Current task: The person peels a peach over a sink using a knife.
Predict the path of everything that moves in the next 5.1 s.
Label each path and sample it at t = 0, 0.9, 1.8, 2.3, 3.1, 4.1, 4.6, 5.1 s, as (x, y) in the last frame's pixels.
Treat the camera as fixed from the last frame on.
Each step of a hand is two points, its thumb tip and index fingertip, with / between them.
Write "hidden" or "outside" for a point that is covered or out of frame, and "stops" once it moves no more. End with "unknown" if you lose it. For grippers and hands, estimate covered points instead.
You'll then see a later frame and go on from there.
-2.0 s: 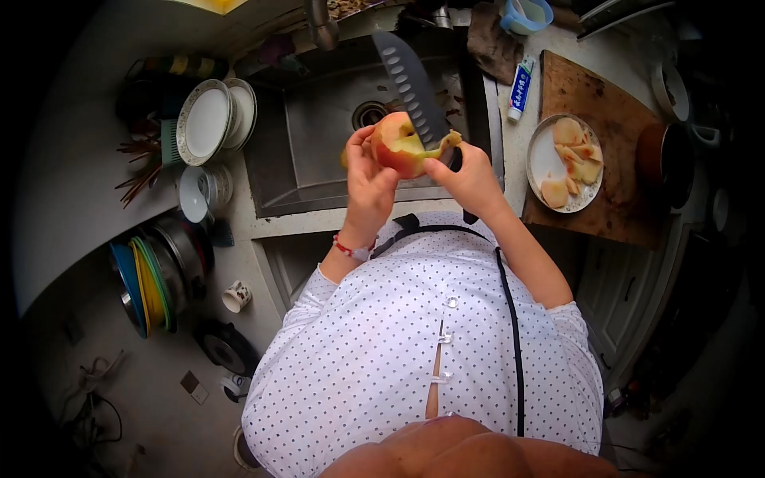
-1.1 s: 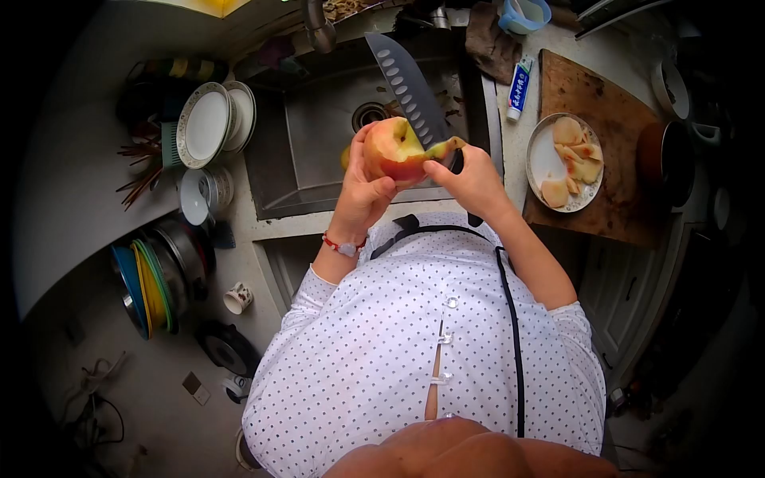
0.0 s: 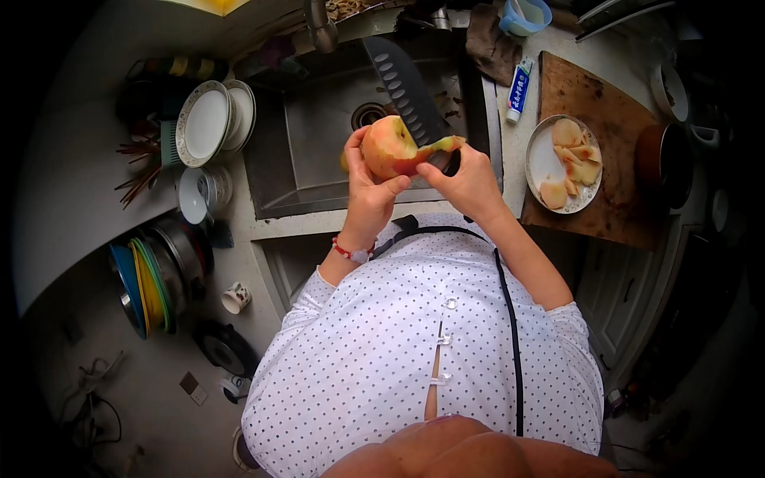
left hand: (411, 179)/(371, 125) (416, 171)/(368, 129) (387, 179)/(394, 125) (399, 185)/(383, 125) (411, 187)/(376, 128) (418, 181)/(371, 133) (379, 175)/(396, 125) (383, 182)/(391, 121)

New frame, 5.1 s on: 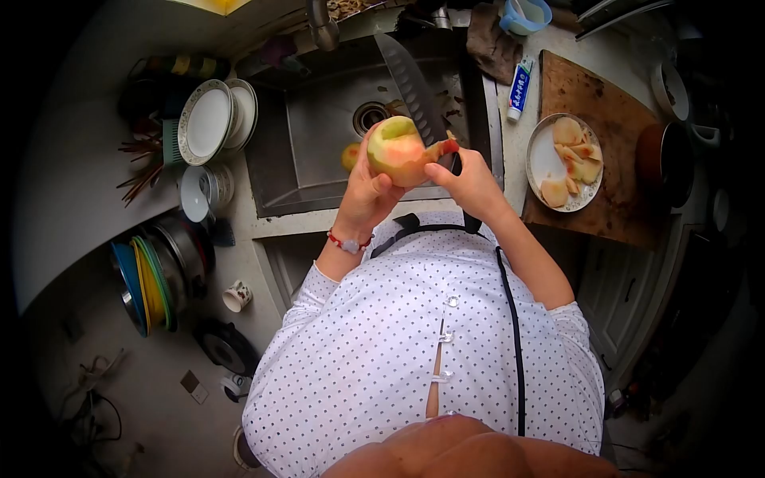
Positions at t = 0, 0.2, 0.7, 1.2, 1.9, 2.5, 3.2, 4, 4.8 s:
black-handled kitchen knife: (427, 117) (428, 117) (428, 118) (422, 121) (418, 121) (409, 122) (435, 114) (428, 116) (423, 119)
left hand: (384, 179)/(392, 119) (389, 181)/(385, 120) (396, 182)/(383, 124) (399, 180)/(379, 125) (408, 172)/(374, 127) (412, 168)/(370, 128) (383, 168)/(401, 127) (392, 173)/(395, 125) (402, 173)/(384, 126)

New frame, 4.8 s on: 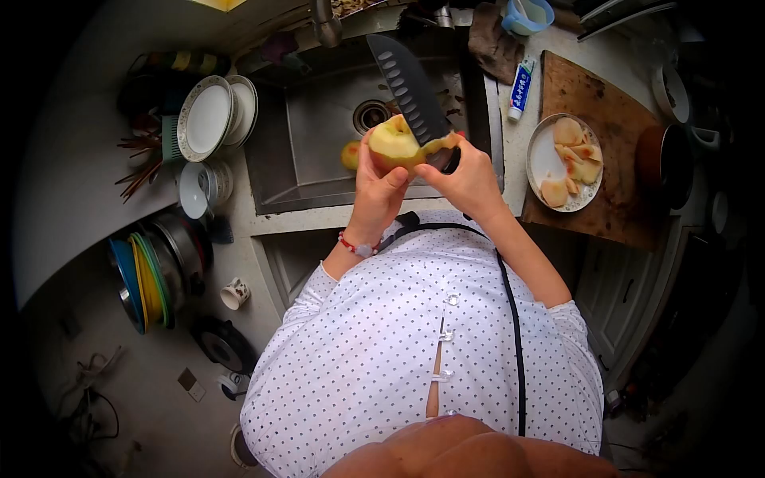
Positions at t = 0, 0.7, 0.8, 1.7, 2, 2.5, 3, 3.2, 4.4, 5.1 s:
large partly peeled peach: (394, 146) (390, 147) (390, 147) (373, 147) (374, 147) (379, 163) (410, 191) (413, 195) (402, 182) (384, 177)
black-handled kitchen knife: (424, 117) (416, 120) (416, 120) (429, 135) (428, 135) (426, 141) (418, 131) (330, 125) stops
left hand: (404, 170)/(385, 123) (406, 171)/(379, 126) (407, 170)/(378, 126) (373, 157)/(359, 134) (373, 157)/(359, 133) (353, 170)/(375, 145) (386, 198)/(410, 168) (393, 205)/(412, 172) (386, 193)/(402, 160) unknown
right hand: (414, 171)/(439, 145) (413, 173)/(437, 148) (413, 172)/(437, 148) (437, 134)/(439, 179) (433, 138)/(431, 173) (436, 137)/(424, 169) (417, 148)/(411, 149) (429, 155)/(441, 146) (478, 171)/(506, 154) (463, 139)/(469, 129)

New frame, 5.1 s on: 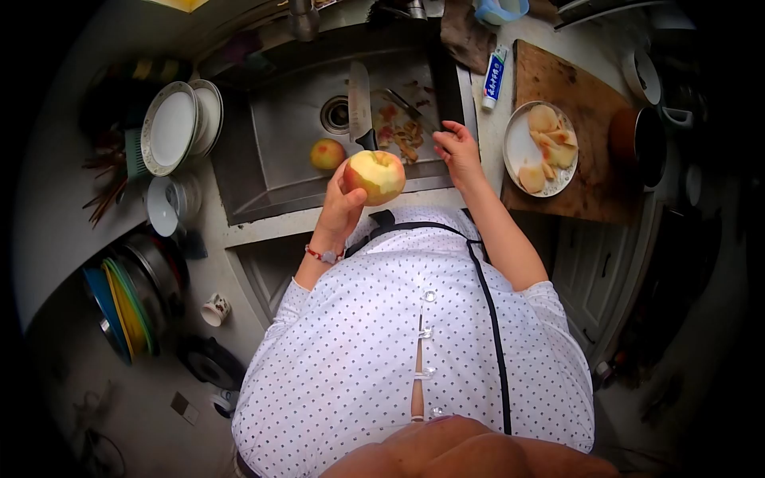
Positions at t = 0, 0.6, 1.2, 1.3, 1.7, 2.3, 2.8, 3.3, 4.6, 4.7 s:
large partly peeled peach: (363, 176) (346, 173) (328, 165) (326, 162) (314, 165) (318, 161) (348, 160) (363, 158) (383, 137) (383, 137)
black-handled kitchen knife: (361, 121) (361, 121) (361, 121) (361, 121) (361, 121) (361, 121) (361, 121) (373, 86) (421, 104) (421, 104)
right hand: (439, 131)/(443, 121) (419, 30)/(425, 17) (401, 27)/(405, 16) (403, 30)/(405, 17) (324, 89)/(322, 88) (328, 77)/(325, 89) (373, 35)/(377, 43) (374, 117)/(372, 115) (404, 160)/(419, 135) (404, 158)/(420, 135)

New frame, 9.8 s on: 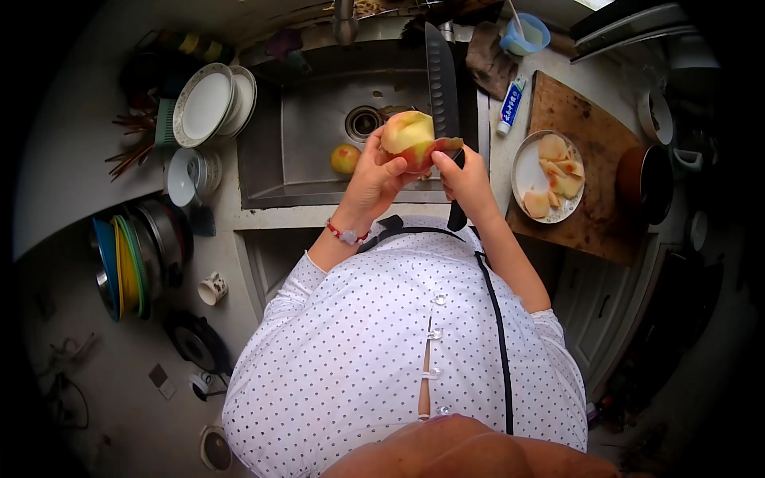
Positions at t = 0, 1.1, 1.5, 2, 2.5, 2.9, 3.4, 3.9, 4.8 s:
black-handled kitchen knife: (447, 118) (442, 118) (445, 118) (436, 121) (430, 121) (424, 123) (418, 127) (441, 120) (443, 117)
left hand: (404, 160)/(402, 125) (410, 166)/(391, 123) (410, 165)/(388, 123) (415, 169)/(388, 125) (420, 168)/(398, 120) (420, 167)/(391, 123) (423, 165)/(384, 126) (397, 154)/(402, 130) (396, 157)/(398, 129)
right hand: (429, 159)/(429, 157) (422, 164)/(435, 157) (423, 163)/(437, 155) (422, 166)/(435, 160) (417, 168)/(434, 156) (418, 168)/(435, 155) (424, 165)/(438, 157) stops

